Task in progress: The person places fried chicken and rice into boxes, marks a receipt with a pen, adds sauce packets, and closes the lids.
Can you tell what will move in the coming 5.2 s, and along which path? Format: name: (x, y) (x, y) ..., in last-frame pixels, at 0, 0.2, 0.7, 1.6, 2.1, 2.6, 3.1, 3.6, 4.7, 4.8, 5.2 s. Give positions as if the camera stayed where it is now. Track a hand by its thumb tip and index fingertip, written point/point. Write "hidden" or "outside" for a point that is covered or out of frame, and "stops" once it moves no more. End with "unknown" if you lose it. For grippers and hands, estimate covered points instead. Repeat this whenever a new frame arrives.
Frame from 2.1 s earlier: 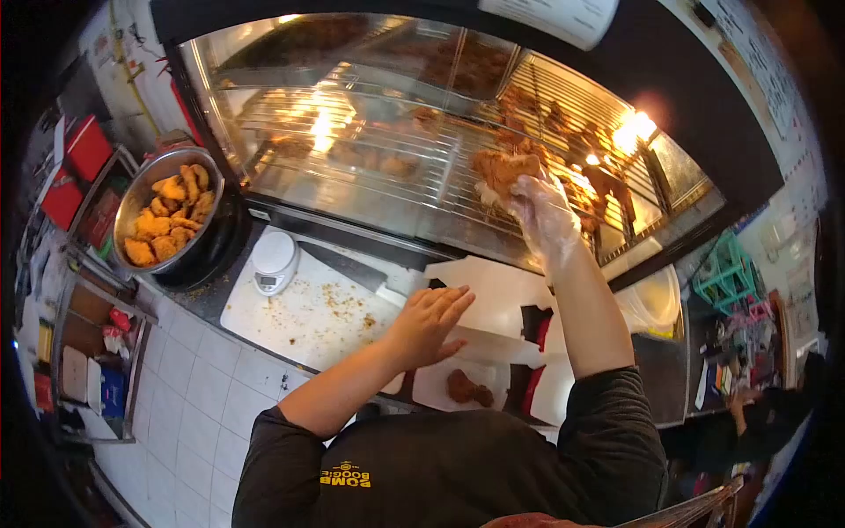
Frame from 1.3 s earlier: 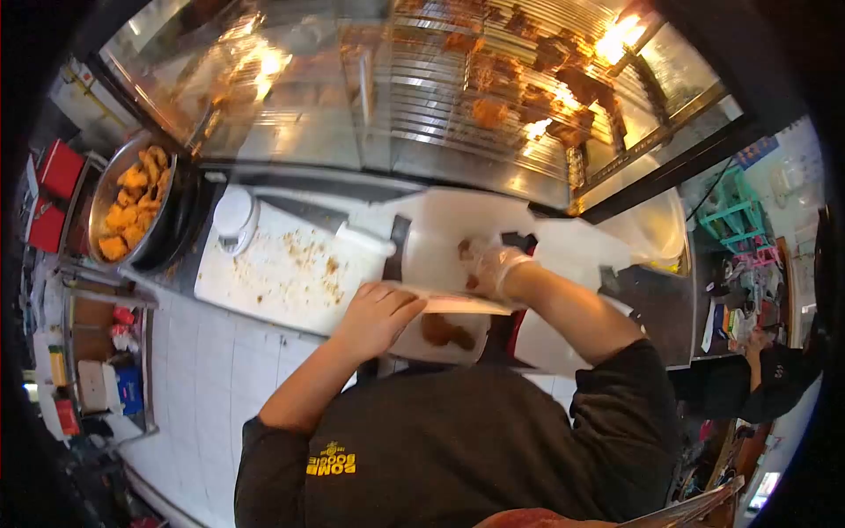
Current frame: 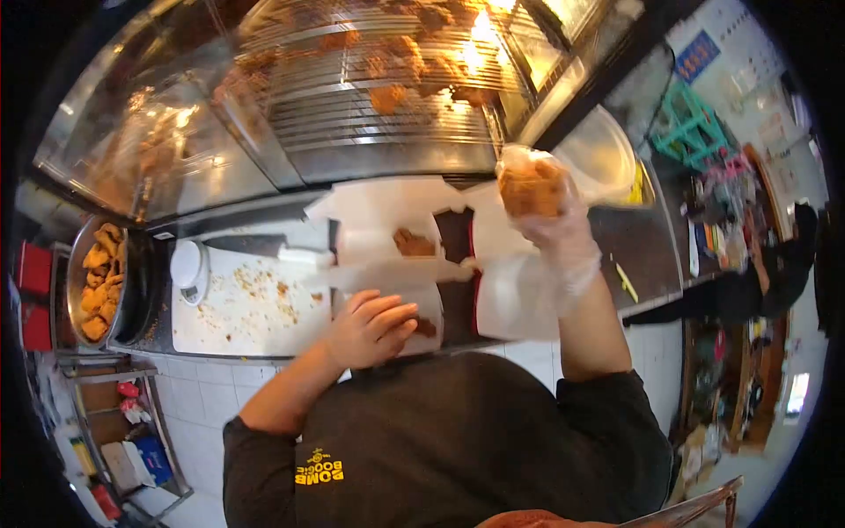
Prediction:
round dark fried chicken piece: (531, 193) (541, 300) (492, 301) stops
dark fried chicken piece: (533, 178) (553, 288) (545, 263) (530, 220) (516, 235) hidden hidden hidden (523, 230) stops
metal tray of fried chicken: (217, 130) (217, 130) (217, 130) (217, 130) (217, 130) (217, 130) (238, 117) (318, 100) (421, 179) (424, 196) (302, 314)
left hand: (402, 334)/(413, 326) (458, 343)/(471, 338) (467, 336)/(472, 329) (509, 271)/(524, 256) (460, 289)/(474, 275) (203, 336)/(195, 325) (183, 328)/(177, 319) (220, 312)/(216, 303) (332, 222)/(334, 206) (340, 233)/(339, 215) (227, 354)/(222, 343)
right hand: (511, 214)/(527, 164) (555, 303)/(548, 270) (483, 313)/(504, 290) (550, 236)/(548, 217) (524, 238)/(528, 234) (283, 130)/(290, 129) (286, 97)/(288, 99) (384, 78)/(382, 78) (526, 173)/(521, 165) (533, 196)/(524, 186) (420, 322)/(410, 304)

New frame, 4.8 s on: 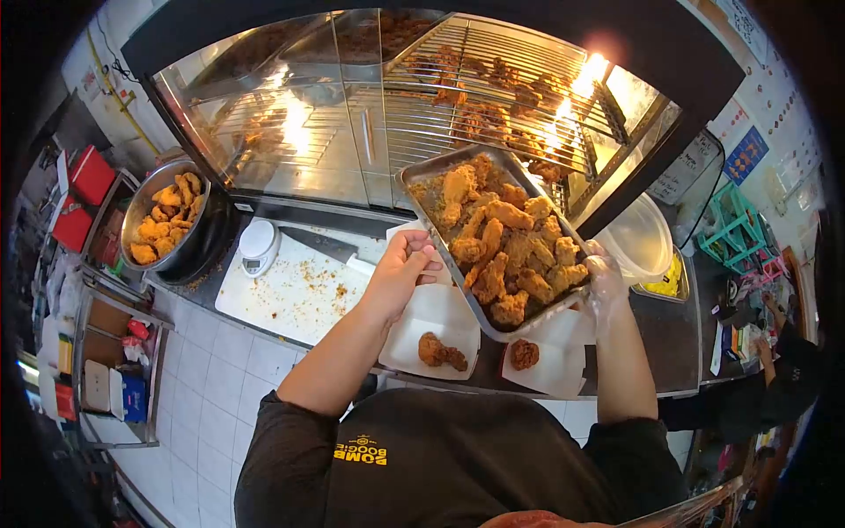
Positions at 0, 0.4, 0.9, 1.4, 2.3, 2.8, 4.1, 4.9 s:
metal tray of fried chicken: (496, 240) (377, 299) (277, 308) (278, 288) (289, 293) stops
golden fried chicken piece: hidden hidden hidden hidden (309, 290) (565, 360) stops
left hand: (427, 247)/(428, 235) (299, 307)/(296, 299) (233, 328)/(231, 328) (268, 327)/(269, 328) (267, 336)/(273, 337) (269, 335)/(275, 335) (221, 324)/(219, 321) (221, 316)/(223, 310)
right hand: (581, 260)/(575, 251) (476, 327)/(472, 311) (341, 311)/(345, 301) (277, 297)/(293, 284) (308, 277)/(311, 273) (558, 340)/(563, 343) (324, 311)/(320, 294) (281, 296)/(270, 283)

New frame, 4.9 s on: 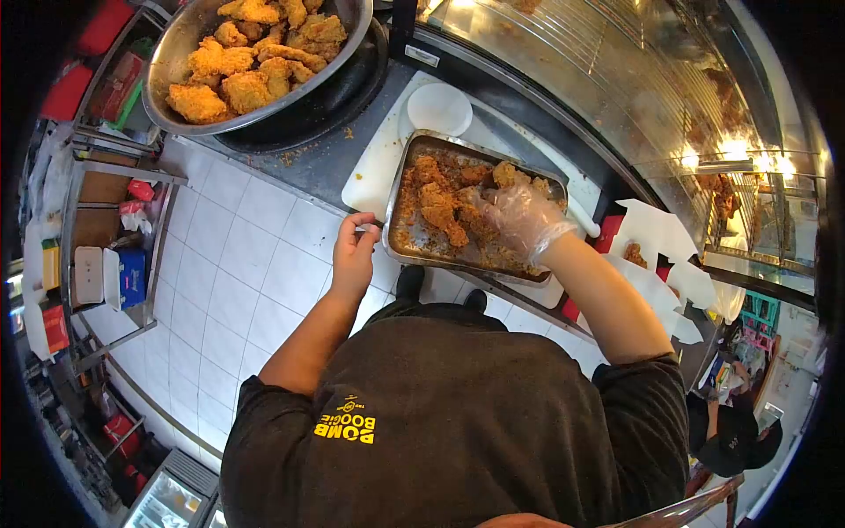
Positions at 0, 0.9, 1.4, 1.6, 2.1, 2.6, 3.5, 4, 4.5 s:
metal tray of fried chicken: (475, 207) (475, 207) (475, 207) (475, 207) (480, 209) (501, 200) (700, 247) (693, 202) (686, 127)
golden fried chicken wing: (475, 211) (754, 317) (685, 297) (669, 294) (669, 294) (669, 294) hidden hidden hidden
left hand: (374, 227)/(373, 215) (704, 340)/(722, 322) (683, 330)/(698, 312) (617, 299)/(625, 273) (400, 216)/(383, 204) (399, 164)/(399, 153) (629, 284)/(634, 259) (573, 323)/(572, 301) (490, 344)/(482, 328)
right hand: (506, 227)/(484, 200) (745, 331)/(747, 309) (682, 297)/(678, 302) (686, 291)/(680, 301) (566, 278)/(562, 260) (591, 266)/(568, 253) (722, 319)/(716, 303) (703, 263)/(700, 258) (697, 153)/(684, 148)

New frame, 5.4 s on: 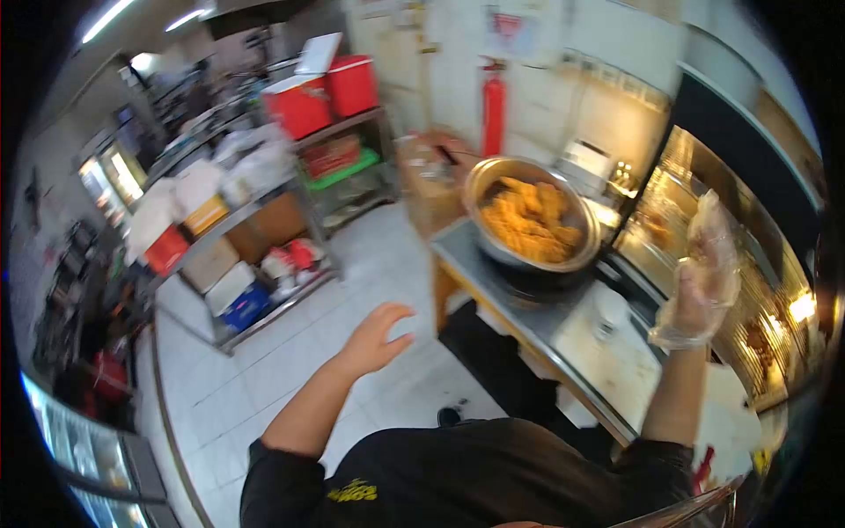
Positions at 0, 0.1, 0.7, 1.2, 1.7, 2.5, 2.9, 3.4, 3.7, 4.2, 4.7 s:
red cooler lid with blue sticker: (318, 54) (318, 54) (318, 54) (318, 54) (306, 50) (296, 77) stops
red cooler lid with white sticker: (350, 63) (350, 63) (350, 63) (350, 63) (350, 63) (342, 65) (340, 55) (300, 60) stops
left hand: (411, 339)/(411, 315) (391, 304)/(389, 278) (278, 308)/(276, 314) (294, 96)/(293, 89) (272, 63)/(267, 58) (328, 69)/(325, 61) (329, 64)/(326, 59) (306, 51)/(293, 55) (307, 47)/(292, 45) (326, 63)/(323, 56) (339, 66)/(334, 65)
right hand: (688, 263)/(710, 221) (594, 178)/(603, 132) (301, 100)/(298, 98) (344, 53)/(344, 52) (312, 44)/(314, 36) (355, 54)/(360, 59) (358, 40)/(357, 46) (323, 56)/(325, 58) (324, 74)/(330, 80) (326, 65)/(326, 64) (338, 59)/(327, 58)

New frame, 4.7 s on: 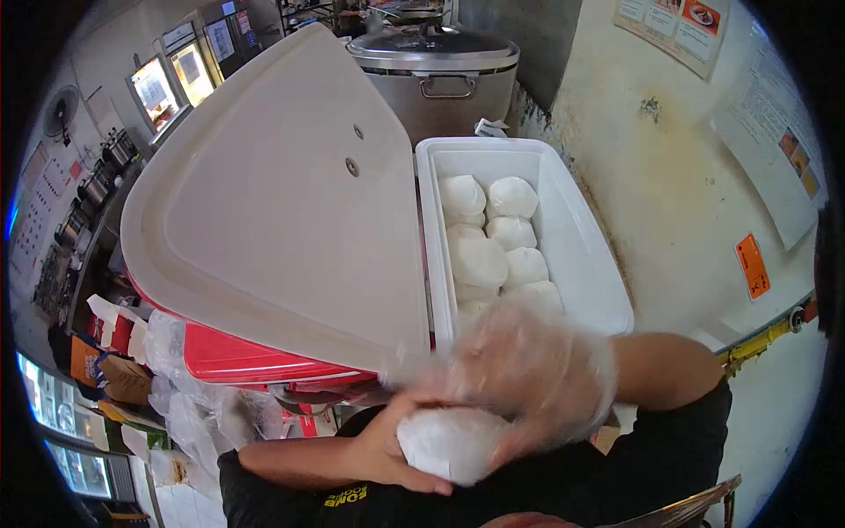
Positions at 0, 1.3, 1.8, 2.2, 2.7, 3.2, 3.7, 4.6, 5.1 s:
paper-wrapped rice ball: (452, 444) (447, 433) (436, 430) (441, 420) (440, 450) (393, 477) outside hidden hidden
paper-wrapped rice ball: (512, 198) (444, 477) (434, 476) (422, 471) (440, 485) (397, 510) outside hidden hidden
paper-wrapped rice ball: (461, 198) (461, 198) (459, 179) (440, 507) (472, 527) outside hidden hidden hidden
paper-wrapped rice ball: (511, 234) (511, 234) (511, 234) (511, 234) (511, 234) (513, 195) hidden hidden hidden
left hand: (450, 492)/(461, 388) (409, 504)/(478, 413) (401, 490)/(468, 409) (420, 471)/(484, 402) (401, 511)/(483, 425) outside/(440, 452) unknown
right hand: (482, 440)/(431, 372) (476, 199)/(470, 162) (455, 198)/(456, 166) outside/(390, 494) (473, 176)/(462, 169) (499, 186)/(508, 172) unknown

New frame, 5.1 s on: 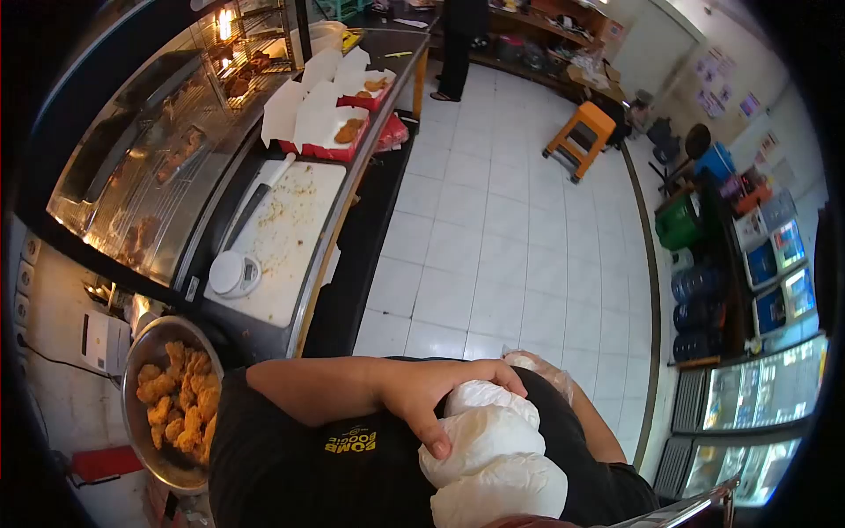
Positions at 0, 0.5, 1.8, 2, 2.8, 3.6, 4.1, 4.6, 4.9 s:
paper-wrapped rice ball: (488, 397) (401, 147) (344, 76) (344, 63) (346, 69) (348, 75) (340, 100) stops
paper-wrapped rice ball: (481, 440) (414, 159) (357, 77) (354, 66) (339, 66) (363, 66) (357, 89) stops
paper-wrapped rice ball: (499, 491) (465, 184) (391, 62) (381, 50) (295, 129) (296, 138) stops
paper-wrapped rice ball: (523, 362) (352, 123) (328, 134) (328, 134) (328, 134) (326, 134) (327, 142) (328, 149) (328, 158)
left hand: (438, 461)/(522, 397) (398, 176)/(418, 144) (352, 69)/(355, 76) (347, 55)/(353, 67) (335, 63)/(331, 76) (355, 69)/(353, 78) (351, 96)/(344, 100) stops
right hand: (515, 375)/(503, 354) (347, 119)/(341, 117) (375, 44)/(351, 43) (370, 40)/(347, 41) (300, 108)/(289, 125) (326, 127)/(321, 135) (323, 154)/(319, 164) (327, 139)/(317, 143) (332, 164)/(312, 159)

